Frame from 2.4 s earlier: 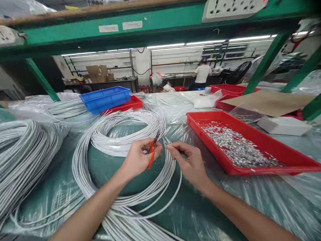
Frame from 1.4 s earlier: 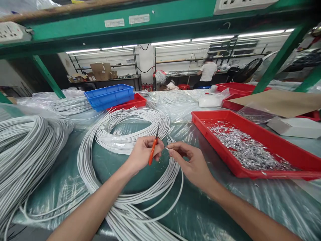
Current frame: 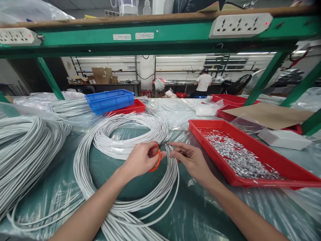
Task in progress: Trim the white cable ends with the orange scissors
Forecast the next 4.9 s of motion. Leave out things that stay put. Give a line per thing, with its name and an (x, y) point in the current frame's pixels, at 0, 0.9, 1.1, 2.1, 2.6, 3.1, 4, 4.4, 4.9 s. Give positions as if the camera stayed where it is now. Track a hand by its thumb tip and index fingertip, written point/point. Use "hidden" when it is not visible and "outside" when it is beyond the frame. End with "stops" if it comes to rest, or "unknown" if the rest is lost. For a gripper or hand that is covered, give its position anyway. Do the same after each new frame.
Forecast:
single white cable: (177, 189) (180, 193) (180, 193) (180, 192) (177, 194) (178, 197) (177, 193) stops
left hand: (164, 154)/(153, 156) (165, 162)/(156, 166) (165, 163)/(157, 167) (167, 155)/(164, 154) (169, 154)/(166, 154) (160, 158)/(157, 161) (167, 163)/(150, 162) (167, 162)/(150, 161) (168, 163)/(150, 164)
right hand: (171, 151)/(168, 144) (173, 153)/(167, 149) (173, 154)/(168, 149) (170, 155)/(165, 149) (167, 158)/(163, 146) (165, 158)/(165, 160) (172, 150)/(169, 151) (171, 150)/(168, 152) (170, 152)/(170, 157)

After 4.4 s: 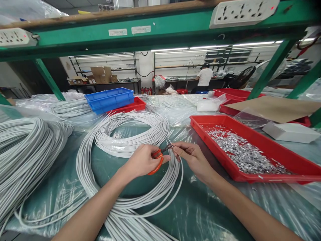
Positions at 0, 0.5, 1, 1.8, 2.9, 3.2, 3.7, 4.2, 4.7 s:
single white cable: (179, 189) (179, 189) (179, 190) (179, 179) (179, 193) stops
left hand: (168, 159)/(151, 159) (170, 161)/(152, 162) (169, 160)/(153, 164) (165, 153)/(153, 161) (171, 154)/(166, 153) (165, 157)/(164, 155) (170, 154)/(163, 154) stops
right hand: (172, 147)/(169, 149) (171, 149)/(171, 154) (171, 150)/(171, 155) (183, 140)/(180, 141) (169, 152)/(169, 158) (170, 153)/(168, 158) (170, 153)/(169, 160) (169, 153)/(167, 161) (169, 152)/(169, 158)

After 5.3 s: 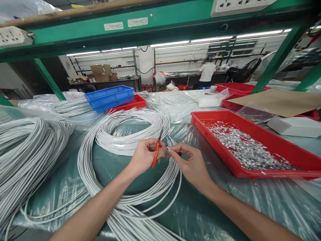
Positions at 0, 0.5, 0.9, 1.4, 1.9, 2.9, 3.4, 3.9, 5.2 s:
orange scissors: (156, 150) (156, 151) (156, 151) (155, 150) (155, 150) (155, 151) (154, 152) (151, 148) (148, 143)
single white cable: (179, 190) (180, 190) (180, 190) (180, 190) (180, 191) (177, 195) (176, 198) (175, 196) (177, 189)
left hand: (170, 151)/(166, 151) (167, 153)/(165, 153) (163, 154)/(162, 154) (164, 151)/(164, 154) (169, 153)/(165, 152) (167, 154)/(162, 155) (163, 154)/(157, 155) (166, 152)/(158, 152) (160, 136)/(155, 149)

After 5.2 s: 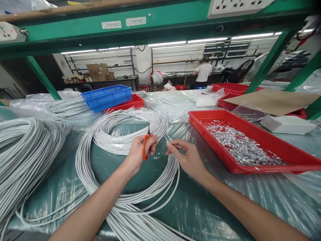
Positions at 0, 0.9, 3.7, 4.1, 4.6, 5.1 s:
orange scissors: (147, 142) (145, 139) (158, 145) (163, 147) stops
left hand: (159, 135)/(154, 148) (153, 133)/(152, 141) (156, 146)/(153, 150) (161, 150)/(157, 153) (161, 150)/(159, 152) (162, 150)/(159, 153)
right hand: (168, 145)/(167, 149) (171, 142)/(167, 137) unknown

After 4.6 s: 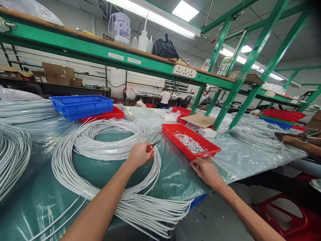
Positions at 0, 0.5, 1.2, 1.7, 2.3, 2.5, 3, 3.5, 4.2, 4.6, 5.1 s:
orange scissors: (151, 148) (152, 148) (151, 148) (149, 147) (146, 142) (146, 146) stops
left hand: (149, 150)/(147, 152) (150, 150)/(148, 153) (151, 151)/(148, 153) (148, 148)/(145, 150) (145, 145)/(143, 147) (145, 146)/(143, 149) (145, 147)/(143, 149) (146, 148)/(143, 150) stops
right hand: (191, 162)/(190, 164) (194, 157)/(193, 159) (187, 158)/(186, 159) (183, 157)/(182, 158) (168, 149)/(167, 150) (200, 145)/(199, 148) (212, 151)/(209, 146) (216, 155)/(209, 144) (213, 153)/(211, 145) (203, 164)/(203, 166) (203, 155)/(204, 160)

